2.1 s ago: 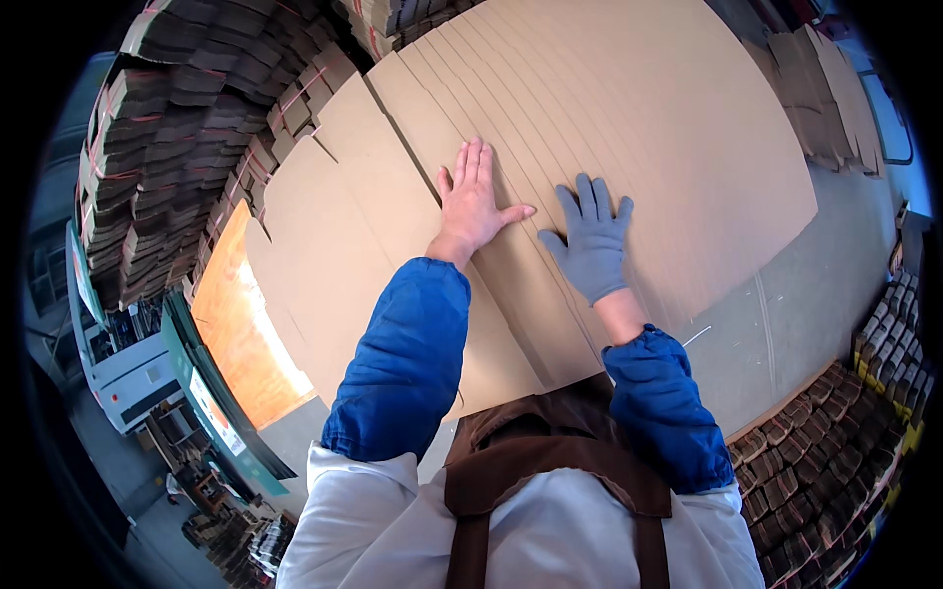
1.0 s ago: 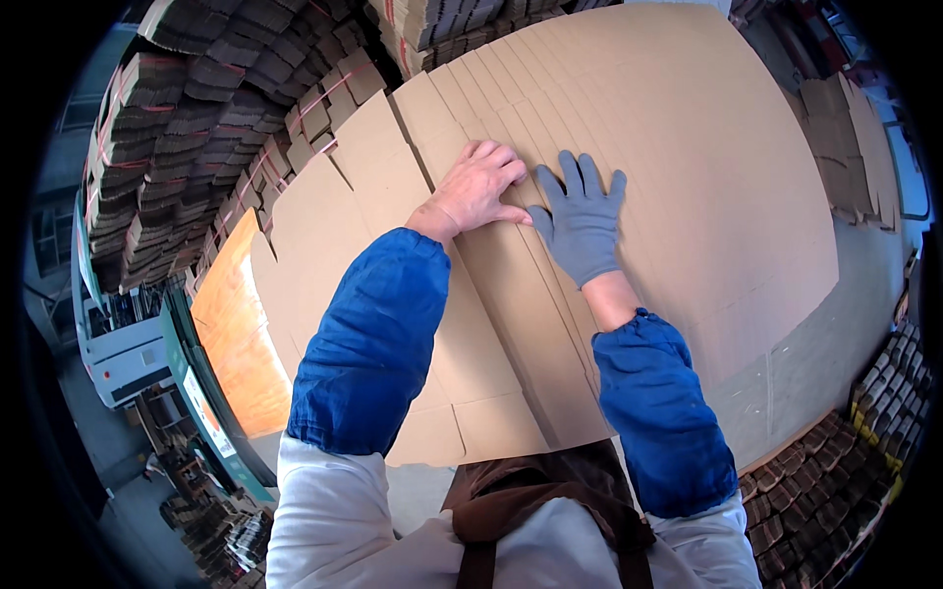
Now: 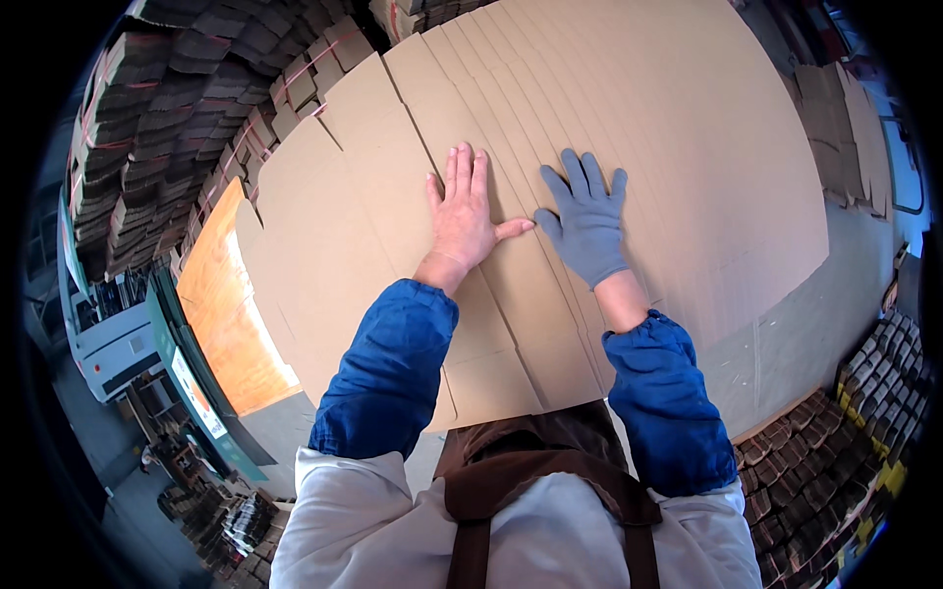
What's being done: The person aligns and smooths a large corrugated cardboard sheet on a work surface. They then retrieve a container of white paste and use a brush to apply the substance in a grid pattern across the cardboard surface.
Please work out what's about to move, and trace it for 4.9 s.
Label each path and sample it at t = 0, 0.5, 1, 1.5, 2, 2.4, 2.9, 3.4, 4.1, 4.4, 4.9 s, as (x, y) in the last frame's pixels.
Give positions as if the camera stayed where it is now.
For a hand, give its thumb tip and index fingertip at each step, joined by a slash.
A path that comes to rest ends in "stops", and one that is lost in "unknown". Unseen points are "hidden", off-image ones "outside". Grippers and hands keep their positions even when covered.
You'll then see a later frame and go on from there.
large fanned cardboard sheets: (523, 199) (528, 217) (530, 216) (533, 202) (534, 208) (535, 206) (532, 209) (534, 224) (537, 242) (543, 234) (531, 207)
left hand: (529, 229)/(476, 154) (525, 232)/(478, 156) (523, 228)/(479, 156) (420, 79)/(407, 51) (413, 55)/(399, 43) (412, 47)/(399, 44) (413, 41)/(398, 45) (393, 34)/(383, 42) (398, 33)/(393, 32) (395, 34)/(387, 25) (517, 264)/(504, 185)
right hand: (543, 212)/(548, 170) (543, 206)/(548, 167) (560, 256)/(568, 240) (572, 348)/(580, 345) (570, 353)/(575, 351) (571, 353)/(576, 352) (573, 354)/(577, 352) (569, 354)/(575, 350) (571, 353)/(576, 350) (568, 352)/(574, 350) (557, 330)/(560, 307)

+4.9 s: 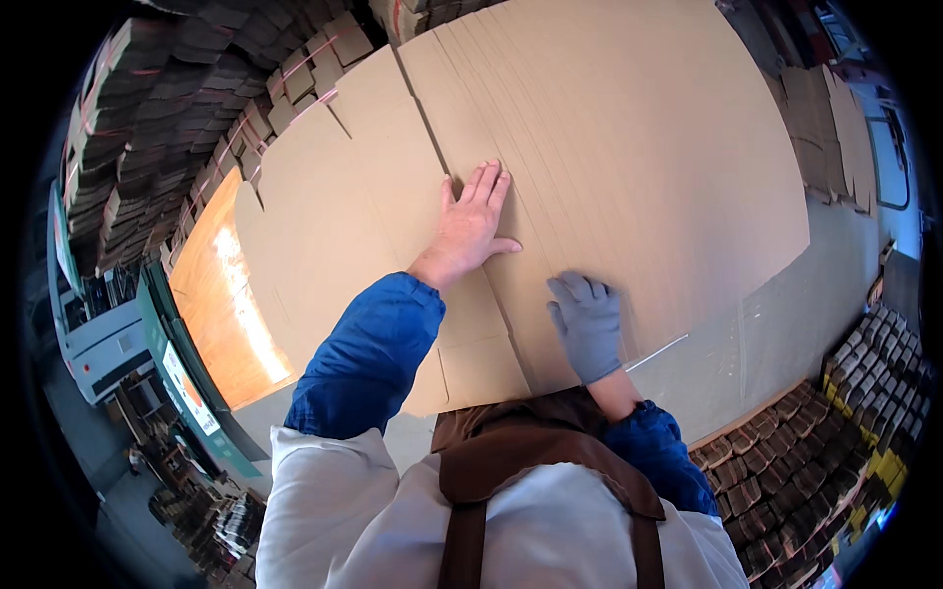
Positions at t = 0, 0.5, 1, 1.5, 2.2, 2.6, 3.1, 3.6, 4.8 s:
large fanned cardboard sheets: (523, 199) (511, 197) (519, 195) (521, 215) (515, 197) (515, 195) (682, 129) stops
left hand: (512, 250)/(501, 175) (477, 262)/(432, 198) (502, 255)/(459, 190) (506, 250)/(462, 185) (507, 254)/(463, 188) (506, 252)/(464, 189) (520, 208)/(528, 191) unknown
right hand: (550, 311)/(554, 290) (533, 294)/(524, 262) (538, 288)/(526, 259) (542, 286)/(528, 255) (543, 288)/(529, 257) (528, 287)/(516, 254) (522, 272)/(513, 242) (521, 284)/(512, 249) (730, 377)/(727, 376)

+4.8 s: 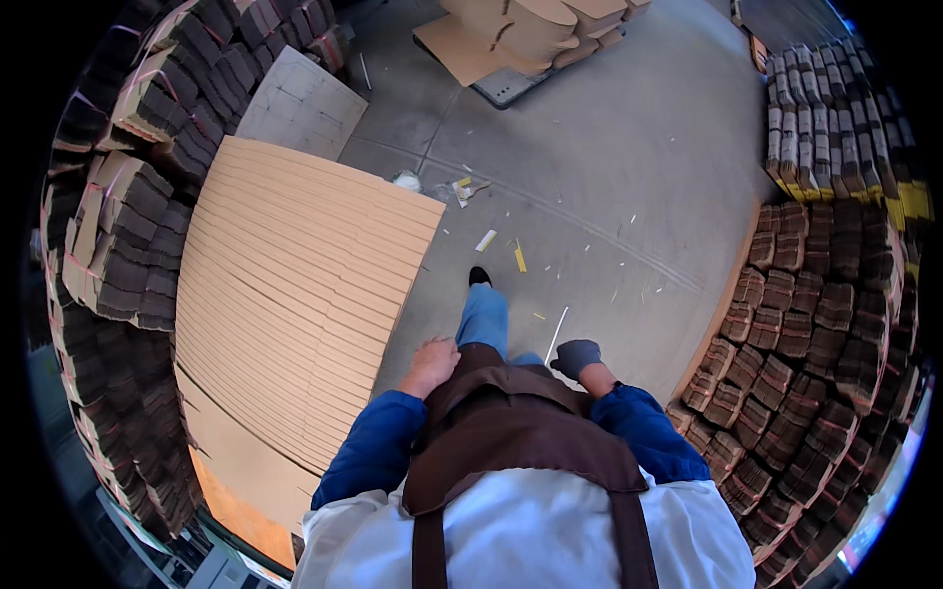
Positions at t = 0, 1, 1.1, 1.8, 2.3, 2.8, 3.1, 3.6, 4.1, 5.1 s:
green bowl of white paste with plastic wrap: (407, 183) (407, 183) (407, 183) (411, 182) (466, 133) (494, 43) (480, 40) (464, 32) (504, 93) (322, 269)
wooden-handled paintbrush: (474, 190) (474, 190) (474, 190) (482, 186) (540, 105) (531, 28) (525, 16) (521, 13) (469, 70) (348, 263)
small torn cardboard scrap: (90, 224) (90, 224) (90, 224) (90, 224) (90, 224) (90, 224) (90, 224) (90, 224) (93, 223) (257, 438)
left hand: (464, 360)/(456, 357) (447, 203)/(452, 206) (436, 207)/(441, 213) (411, 210)/(409, 209) (470, 167)/(470, 166) (488, 92)/(483, 92) (465, 85)/(466, 91) (162, 293)/(171, 287) (96, 239)/(102, 237) (243, 456)/(239, 456)
right hand: (551, 365)/(558, 359) (520, 181)/(522, 177) (514, 182)/(515, 178) (498, 191)/(496, 189) (544, 127)/(544, 131) (528, 56)/(517, 57) (523, 42)/(503, 52) (521, 20)/(491, 33) (551, 103)/(529, 101) (358, 254)/(360, 234)

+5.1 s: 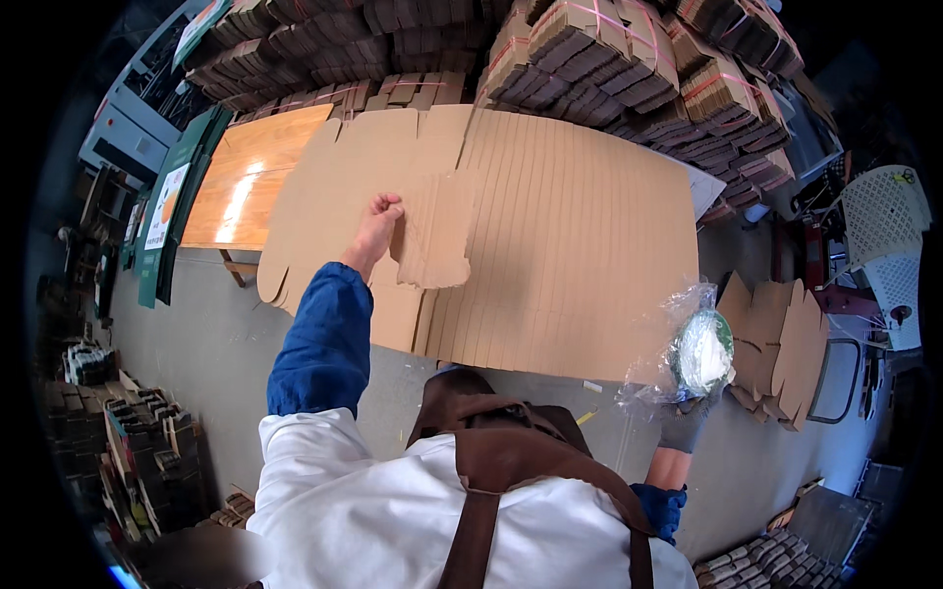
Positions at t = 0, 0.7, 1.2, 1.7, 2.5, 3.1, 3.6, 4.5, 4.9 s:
green bowl of white paste with plastic wrap: (704, 350) (528, 217) (462, 182) (453, 189) stops
wooden-handled paintbrush: (725, 380) (582, 246) (510, 204) (524, 209) (470, 164) (473, 179) (473, 176) (519, 190) (488, 184)
small torn cardboard scrap: (435, 228) (446, 218) (429, 209) (429, 211) (416, 196) stops
left hand: (401, 206)/(398, 199) (416, 200)/(414, 182) (406, 197)/(409, 195) (402, 197)/(410, 196) (411, 267)/(416, 262) (399, 287)/(404, 284) (401, 285)/(407, 283) (409, 283)/(415, 282) (412, 280)/(417, 279)
right hand: (723, 380)/(706, 358) (574, 248)/(560, 241) (489, 201)/(494, 204) (501, 209)/(509, 214) (485, 158)/(493, 158) (468, 176)/(482, 172) (464, 168)/(479, 176) (541, 182)/(525, 188) (487, 169)/(498, 181)

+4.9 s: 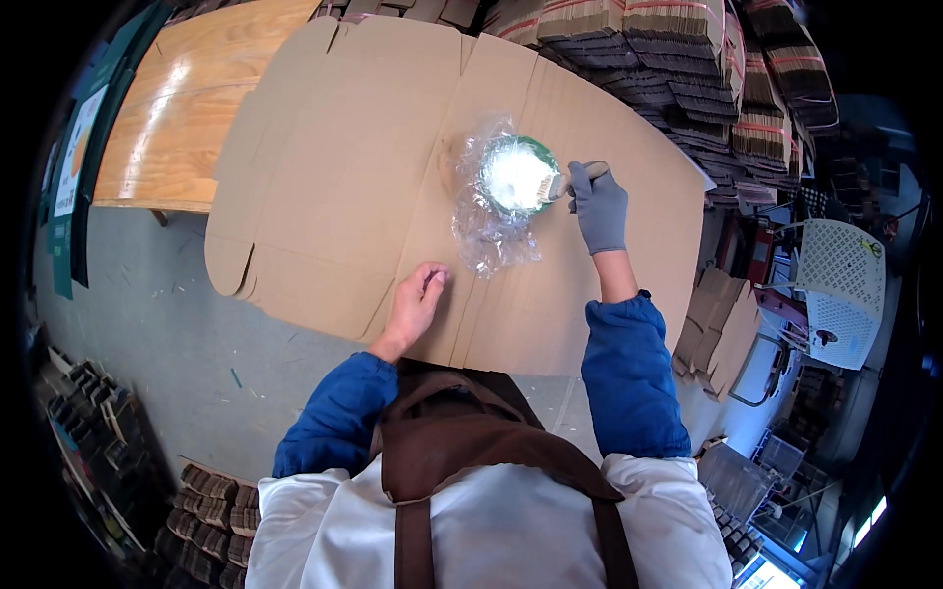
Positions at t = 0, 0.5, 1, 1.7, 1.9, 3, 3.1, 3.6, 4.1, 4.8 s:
wooden-handled paintbrush: (567, 181) (585, 184) (604, 172) (704, 195) (761, 277) (678, 250) (668, 255) (677, 220) (704, 223) (661, 291)
left hand: (441, 275)/(444, 271) (493, 234)/(485, 203) (502, 236)/(497, 212) (484, 263)/(483, 256) (588, 294)/(592, 281) (612, 302)/(623, 279) (613, 303)/(624, 280) (613, 304)/(623, 280) (615, 306)/(624, 282) (609, 301)/(620, 276)
right hand: (574, 165)/(576, 178) (603, 163)/(600, 178) (647, 161)/(624, 171) (717, 205)/(702, 209) (772, 293)/(761, 286) (677, 267)/(678, 254) (669, 268)/(670, 256) (678, 230)/(675, 225) (699, 221)/(699, 220) (676, 302)/(676, 295)

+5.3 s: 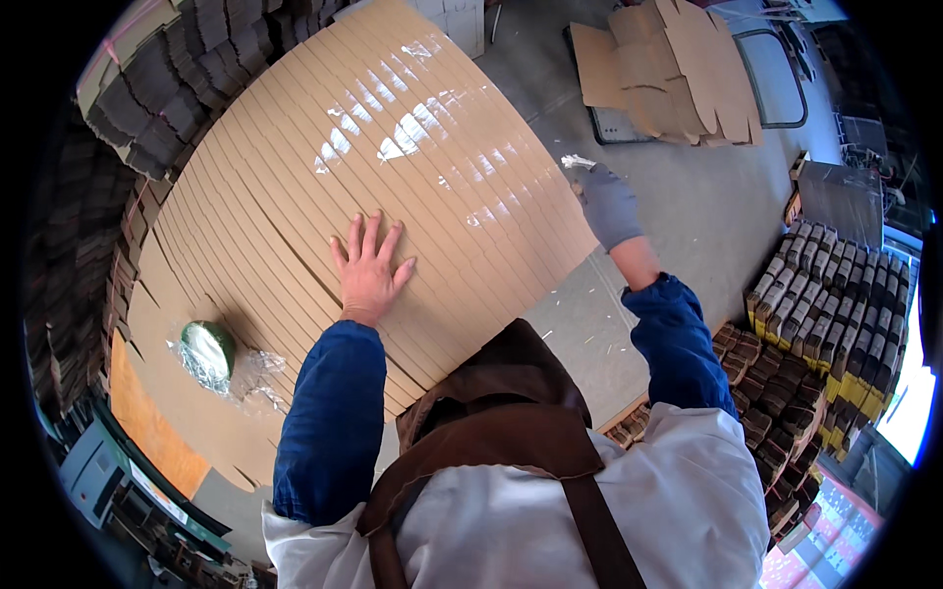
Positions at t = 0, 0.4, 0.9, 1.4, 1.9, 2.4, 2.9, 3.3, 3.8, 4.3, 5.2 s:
wooden-handled paintbrush: (581, 168) (548, 131) (293, 265) (194, 335) (195, 325) (225, 274) (220, 281) (184, 254) (436, 235) (409, 194) (558, 157)
right hand: (564, 195)/(557, 181) (557, 160)/(546, 143) (314, 273)/(301, 260) (180, 343)/(195, 321) (196, 342)/(199, 316) (219, 247)/(227, 264) (225, 256)/(226, 277) (198, 226)/(191, 261) (449, 219)/(449, 224) (420, 175)/(431, 174) (547, 173)/(545, 158)

